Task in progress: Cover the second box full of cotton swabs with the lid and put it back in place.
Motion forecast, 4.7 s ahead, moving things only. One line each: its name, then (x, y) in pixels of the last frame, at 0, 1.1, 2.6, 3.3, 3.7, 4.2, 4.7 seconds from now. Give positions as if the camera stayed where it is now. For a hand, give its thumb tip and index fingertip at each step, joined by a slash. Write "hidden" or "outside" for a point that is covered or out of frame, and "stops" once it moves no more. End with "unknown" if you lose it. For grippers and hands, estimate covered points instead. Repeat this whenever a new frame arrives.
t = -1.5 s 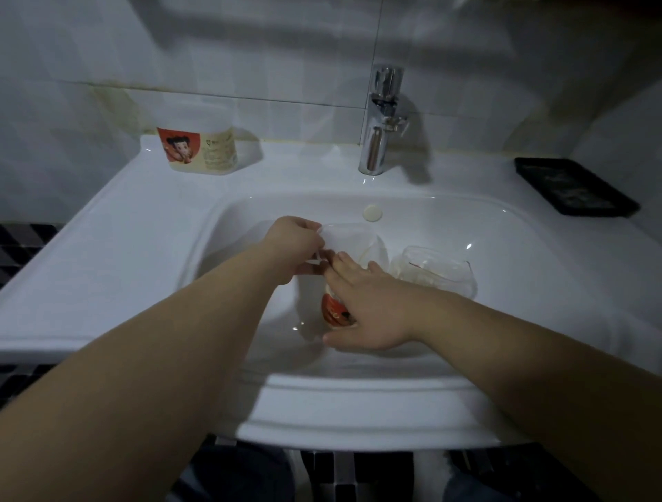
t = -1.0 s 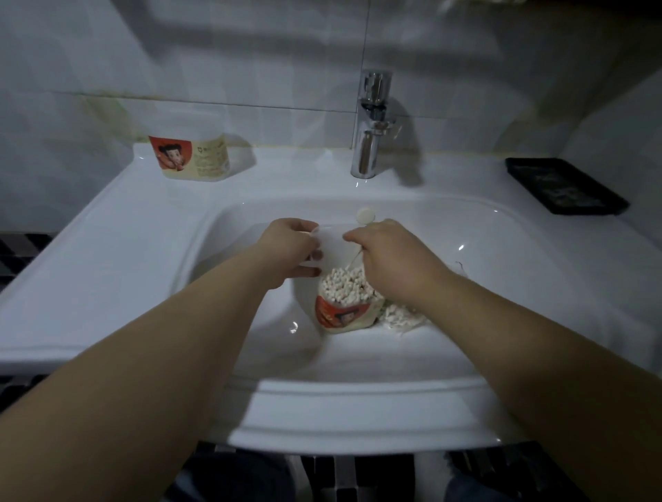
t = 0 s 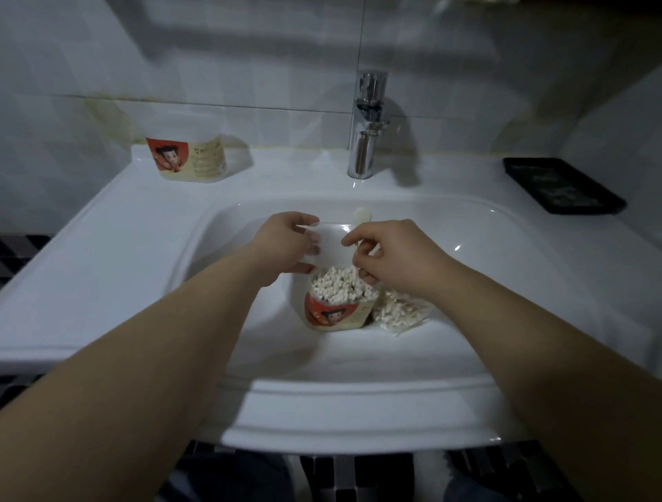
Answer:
left hand: (312, 236)/(319, 222) (319, 235)/(319, 222) (341, 279)/(340, 267) (347, 304)/(355, 253) (349, 285)/(352, 263) (347, 292)/(354, 265) (341, 307)/(339, 286)
right hand: (362, 253)/(342, 241) (359, 256)/(344, 261) (382, 280)/(395, 289) (372, 312)/(358, 280) (367, 308)/(357, 264) (371, 305)/(361, 259) (369, 316)/(365, 264)

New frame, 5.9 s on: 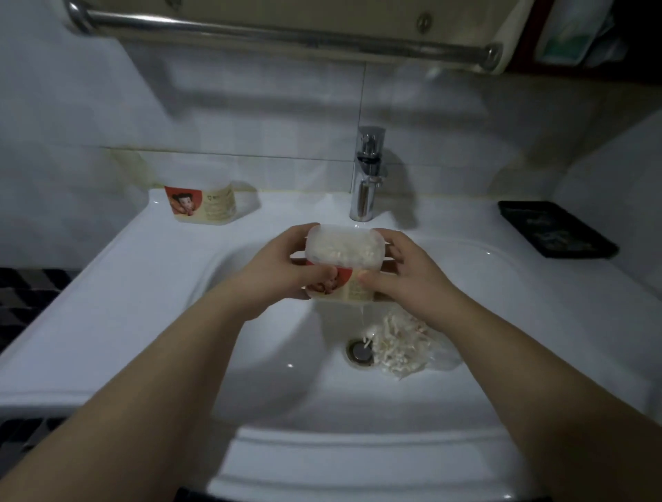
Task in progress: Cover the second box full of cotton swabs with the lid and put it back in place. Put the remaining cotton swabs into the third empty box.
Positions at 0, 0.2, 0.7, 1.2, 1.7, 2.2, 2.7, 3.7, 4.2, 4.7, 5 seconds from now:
clear box full of cotton swabs, red and cream label: (344, 265) (323, 246) (292, 195) (296, 190) (277, 190) (296, 194) stops
empty clear box, red and cream label: (200, 198) (200, 198) (200, 198) (200, 198) (200, 198) (196, 193) (212, 175) (349, 287) (376, 301) (344, 284) (329, 307)
left hand: (335, 272)/(325, 227) (308, 246)/(302, 208) (282, 190)/(270, 162) (285, 192)/(275, 162) (219, 175)/(216, 135) (187, 197)/(154, 162) (214, 185)/(170, 157) (358, 283)/(340, 258) (377, 336)/(354, 235) (348, 314)/(328, 252) (328, 336)/(308, 277)
right hand: (357, 274)/(364, 232) (339, 246)/(347, 207) (305, 191)/(307, 163) (305, 190)/(312, 170) (271, 180)/(275, 151) (214, 198)/(220, 166) (229, 176)/(226, 141) (355, 260)/(358, 253) (425, 226)/(395, 267) (395, 258)/(380, 275) (378, 300)/(371, 311)

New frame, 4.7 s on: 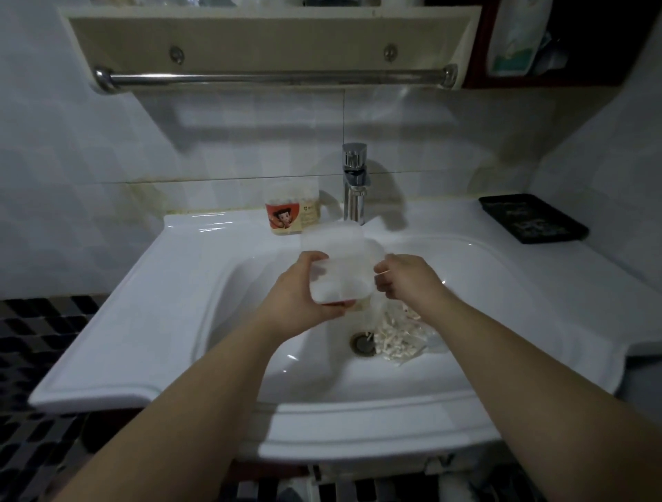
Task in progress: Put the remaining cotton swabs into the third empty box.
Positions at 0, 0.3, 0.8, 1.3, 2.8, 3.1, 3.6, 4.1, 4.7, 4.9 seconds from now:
empty clear box, red and cream label: (341, 283) (331, 305) (332, 304) (326, 298) (351, 325) (365, 332) stops
clear plastic bag of cotton swabs: (402, 335) (402, 335) (402, 335) (402, 335) (402, 335) (402, 335) (402, 335) (402, 335) (416, 346) (418, 345)
left hand: (347, 308)/(325, 256) (331, 331)/(311, 281) (327, 335)/(315, 281) (323, 328)/(308, 277) (352, 338)/(328, 287) (355, 267)/(353, 259) (390, 253)/(397, 270) (373, 265)/(388, 269) (381, 265)/(395, 273) (383, 266)/(397, 273)
right hand: (385, 257)/(373, 273) (374, 295)/(368, 306) (385, 319)/(385, 322) (370, 321)/(359, 320) (384, 266)/(377, 271) (383, 259)/(379, 264) (392, 269)/(387, 267) (440, 296)/(431, 308) (402, 325)/(402, 330) (408, 326)/(404, 329)

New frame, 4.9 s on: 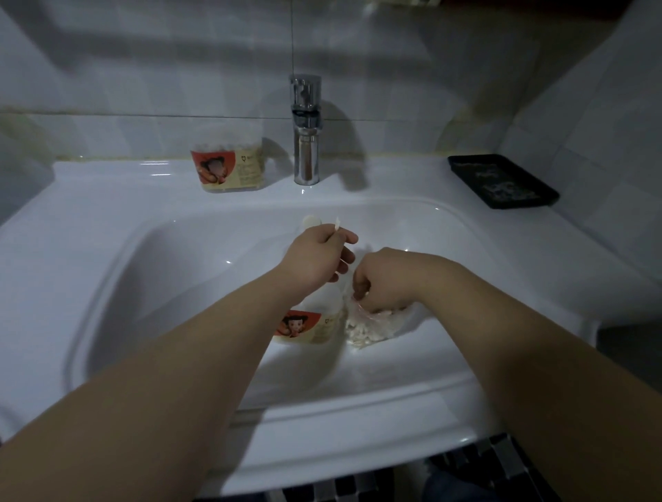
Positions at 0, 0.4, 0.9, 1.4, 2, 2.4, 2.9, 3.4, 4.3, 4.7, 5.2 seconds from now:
clear plastic bag of cotton swabs: (375, 321) (371, 314) (378, 305) (375, 300) stops
bunch of cotton swabs: (337, 230) (339, 230) (347, 244) (359, 242) (353, 237) (348, 232) (357, 234) (358, 228) (340, 224) (325, 227) (336, 236)
left hand: (338, 232)/(354, 240) (340, 232)/(356, 241) (346, 243)/(355, 262) (356, 242)/(366, 258) (350, 233)/(351, 253) (341, 228)/(351, 247) (355, 230)/(371, 244) (362, 234)/(378, 247) (343, 231)/(349, 234) (332, 238)/(337, 238) (340, 246)/(345, 245)
right hand: (364, 301)/(360, 305) (360, 277)/(368, 289) (373, 266)/(366, 268) (369, 244)/(362, 242) (365, 250)/(361, 229) (368, 247)/(365, 230) (355, 221)/(356, 204) (363, 214)/(358, 233) (362, 218)/(350, 217) (368, 314)/(355, 329) (364, 333)/(369, 340)

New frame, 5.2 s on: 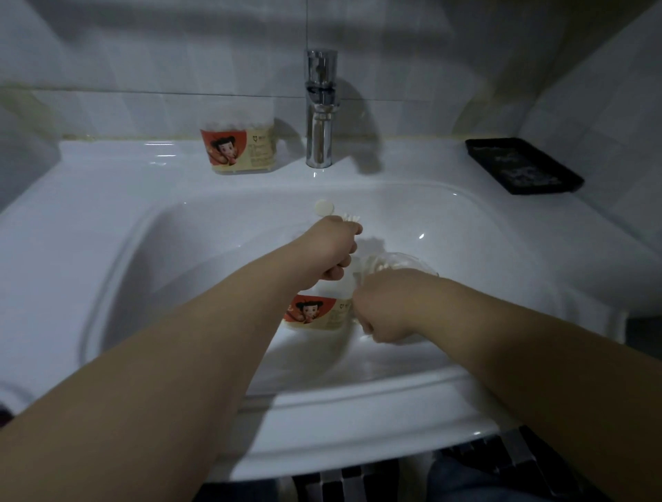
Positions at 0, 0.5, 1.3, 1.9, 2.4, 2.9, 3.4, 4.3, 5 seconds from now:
clear plastic bag of cotton swabs: (394, 265) (394, 265) (394, 265) (394, 265) (398, 300) (393, 296) (393, 290) stops
bunch of cotton swabs: (351, 220) (352, 220) (358, 216) (363, 223) (365, 222) (361, 232) (365, 208) (367, 222) (363, 227)
left hand: (354, 231)/(360, 230) (358, 226)/(364, 229) (364, 223)/(370, 231) (370, 230)/(370, 238) (371, 229)/(373, 241) (363, 234)/(362, 250) (368, 209)/(375, 220) (370, 226)/(376, 233) (369, 224)/(366, 247)
right hand: (378, 320)/(384, 327) (372, 255)/(373, 263) (386, 275)/(383, 278) (394, 286)/(386, 290) (392, 286)/(394, 285) (389, 270)/(390, 273) (398, 254)/(398, 261) (386, 237)/(388, 244) (398, 217)/(395, 229)

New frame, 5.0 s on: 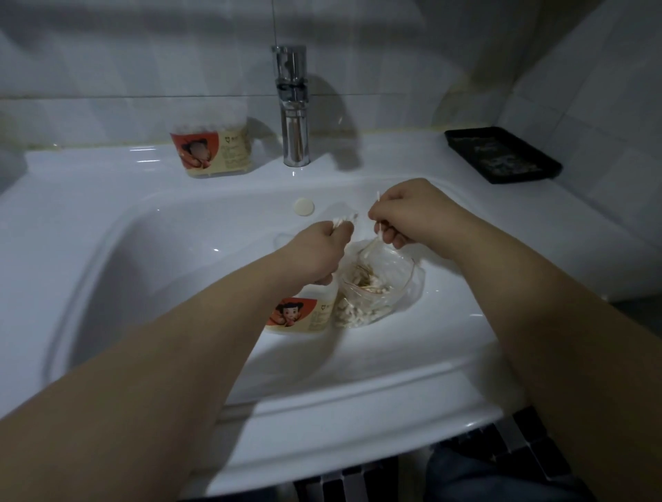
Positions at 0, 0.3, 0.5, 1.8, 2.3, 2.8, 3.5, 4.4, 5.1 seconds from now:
clear plastic bag of cotton swabs: (374, 285) (374, 285) (374, 285) (374, 285) (374, 285) (367, 301) (368, 300) (371, 285) (371, 284)
bunch of cotton swabs: (342, 225) (347, 225) (351, 218) (340, 216) (325, 210) (332, 215) (330, 213) (330, 221) (333, 222)
left hand: (348, 221)/(347, 245) (374, 238)/(347, 249) (374, 236)/(356, 240) (354, 222)/(359, 237) (339, 210)/(341, 225) (347, 214)/(350, 231) (343, 212)/(347, 228) (335, 221)/(344, 231) (340, 226)/(349, 243)
right hand: (377, 213)/(375, 225) (377, 209)/(374, 220) (373, 212)/(368, 221) (351, 208)/(333, 188) (360, 216)/(353, 229) (360, 286)/(372, 285) (352, 284)/(367, 285) (374, 244)/(365, 237) (381, 237)/(371, 229)

